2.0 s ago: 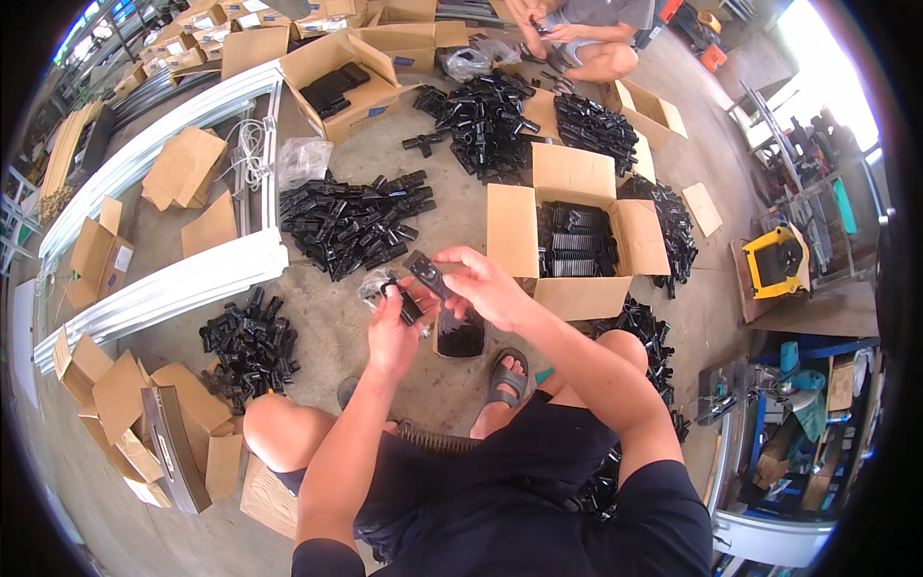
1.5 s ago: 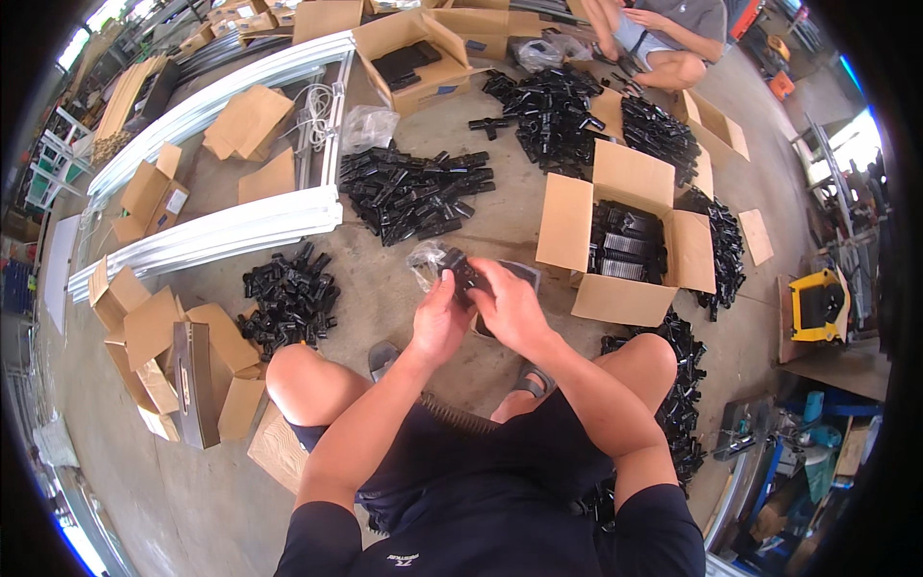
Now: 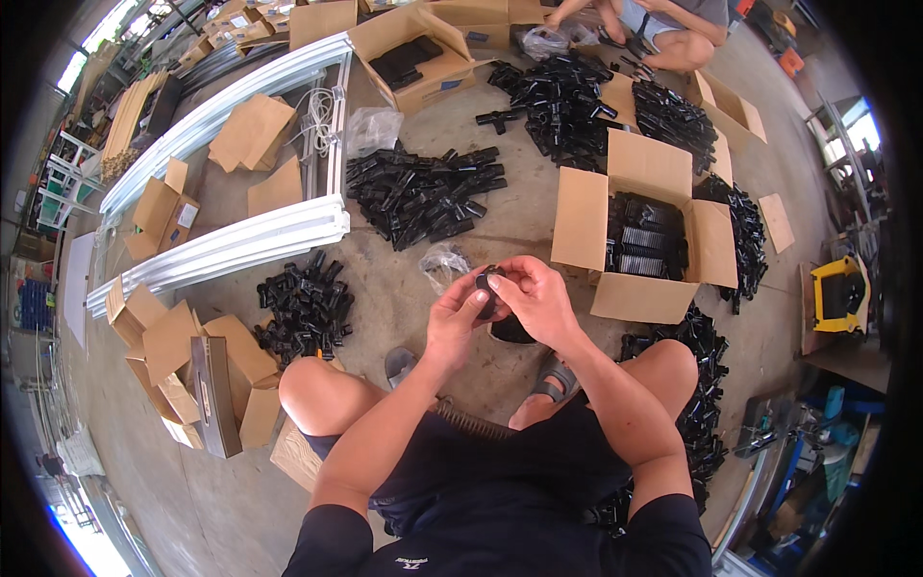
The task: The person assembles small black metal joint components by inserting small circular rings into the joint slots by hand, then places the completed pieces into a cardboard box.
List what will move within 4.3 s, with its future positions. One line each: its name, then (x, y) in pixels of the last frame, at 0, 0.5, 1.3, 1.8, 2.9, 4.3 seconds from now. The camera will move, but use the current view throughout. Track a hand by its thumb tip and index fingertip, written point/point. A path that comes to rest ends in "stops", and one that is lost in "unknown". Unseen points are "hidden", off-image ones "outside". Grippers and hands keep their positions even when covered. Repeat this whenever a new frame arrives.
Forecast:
black metal joint half: (485, 288) (492, 291) (497, 289) hidden (498, 275) (499, 279)
left hand: (484, 291)/(484, 267) (494, 299)/(489, 270) (494, 301)/(483, 259) (436, 275)/(443, 252) (497, 296)/(492, 265) (492, 304)/(489, 273)
right hand: (493, 278)/(496, 275) (497, 282)/(500, 271) (502, 270)/(504, 256) (299, 288)/(305, 273) (509, 271)/(503, 247) (509, 283)/(504, 253)

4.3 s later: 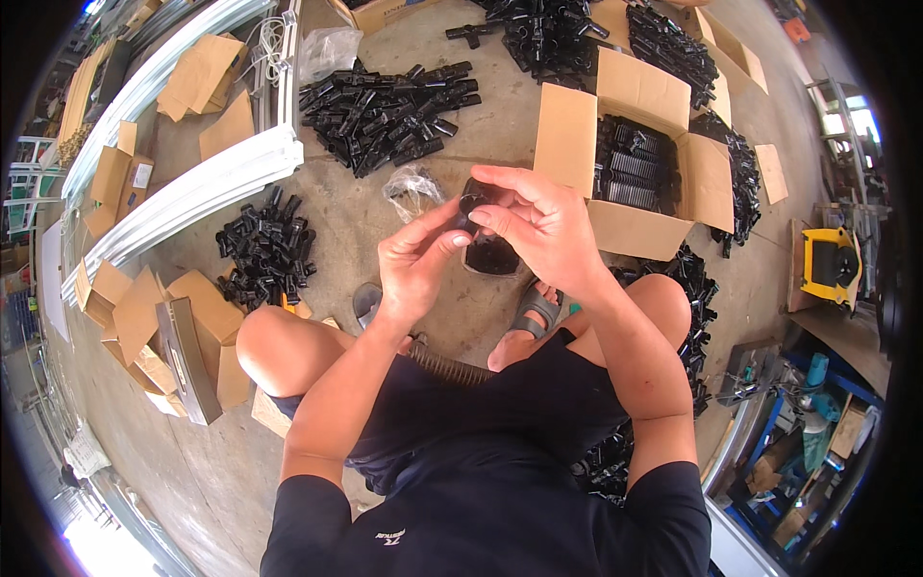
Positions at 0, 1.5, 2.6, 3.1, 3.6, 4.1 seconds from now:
black metal joint half: (470, 209) (471, 216) (444, 195) (439, 189) (445, 192) (445, 210)
small black bolt: hidden hidden hidden hidden (500, 154) (452, 202)
left hand: (463, 238)/(459, 201) (466, 239)/(460, 202) (445, 219)/(398, 156) (443, 212)/(407, 149) (438, 219)/(411, 154) (442, 228)/(434, 168)
right hand: (483, 214)/(476, 177) (480, 209)/(470, 181) (499, 229)/(503, 229) (493, 241)/(494, 238) (508, 158)/(499, 144) (468, 207)/(461, 198)

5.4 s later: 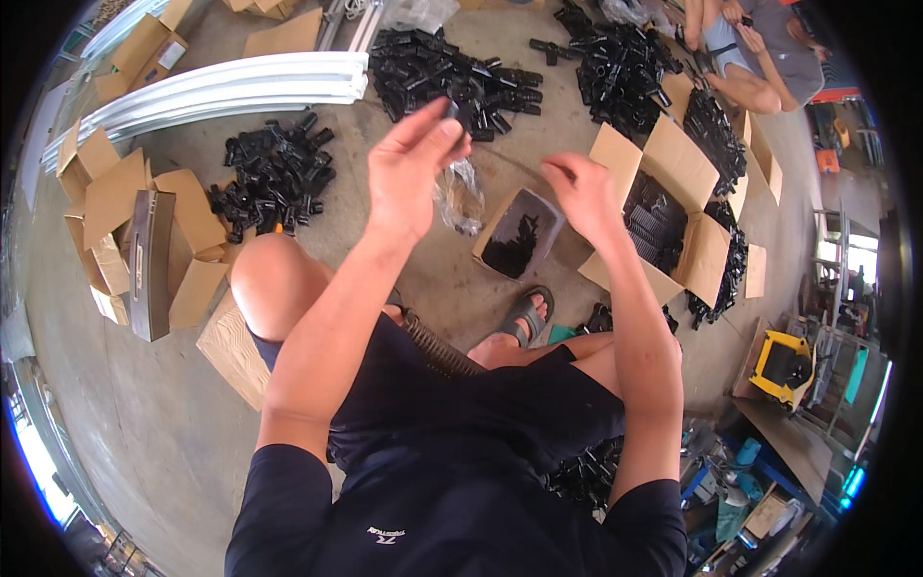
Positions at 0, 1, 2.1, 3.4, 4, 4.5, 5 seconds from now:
black metal joint half: (451, 115) (450, 96) (483, 146) (519, 147) stops
left hand: (451, 128)/(448, 106) (435, 112)/(441, 98) (473, 146)/(474, 129) (503, 162)/(506, 140) stops
right hand: (550, 167)/(551, 164) (465, 222)/(471, 222) (480, 229)/(474, 213) (541, 160)/(544, 150) (535, 164)/(547, 169) stops

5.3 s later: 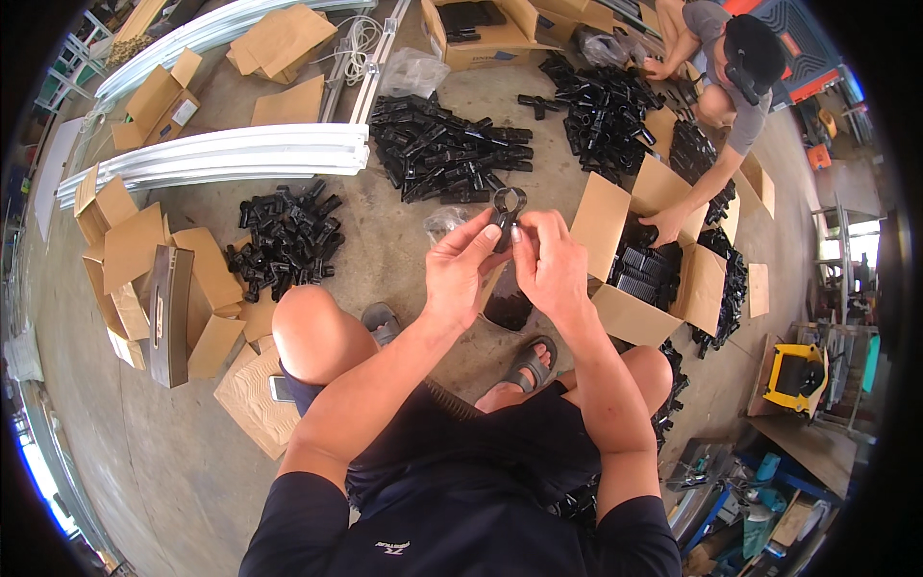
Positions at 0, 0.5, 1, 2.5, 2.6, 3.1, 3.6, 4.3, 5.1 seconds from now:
black metal joint half: (505, 218) (506, 219) (513, 225) (296, 191) hidden hidden hidden hidden hidden
left hand: (492, 231)/(496, 214) (494, 234)/(497, 216) (498, 235)/(501, 219) (311, 199)/(334, 188) (352, 207)/(371, 202) (485, 412)/(693, 478) outside (269, 428)/(285, 394) (506, 304)/(511, 222)
right hand: (520, 233)/(528, 227) (517, 231)/(530, 233) (520, 231)/(533, 228) (543, 230)/(551, 245) (547, 232)/(560, 247) (675, 220)/(654, 235) (668, 219)/(653, 239) (728, 263)/(697, 270) (586, 251)/(593, 246)

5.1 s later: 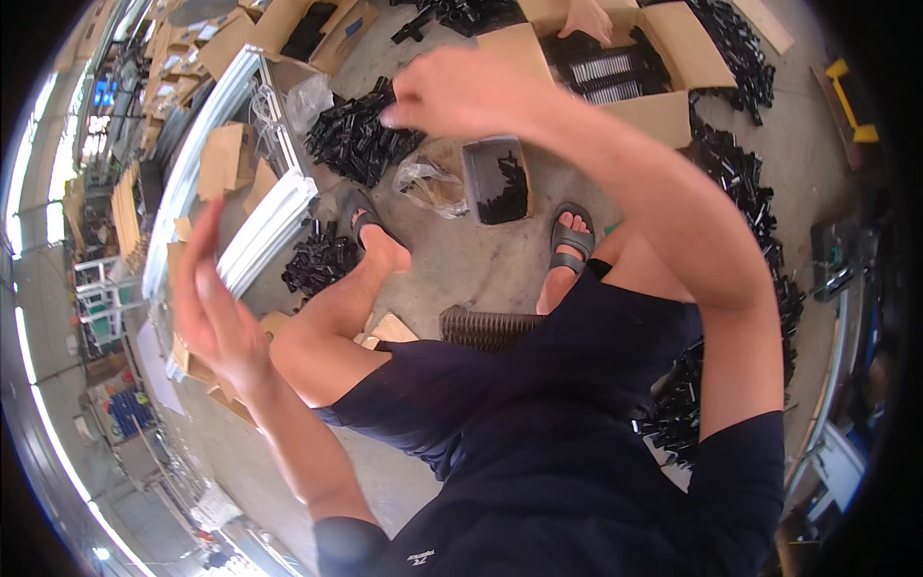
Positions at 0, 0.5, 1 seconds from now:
left hand: (205, 256)/(214, 209) (405, 182)/(397, 164) (390, 165)/(383, 149)
right hand: (402, 121)/(429, 106) (455, 214)/(458, 203) (442, 209)/(448, 199)

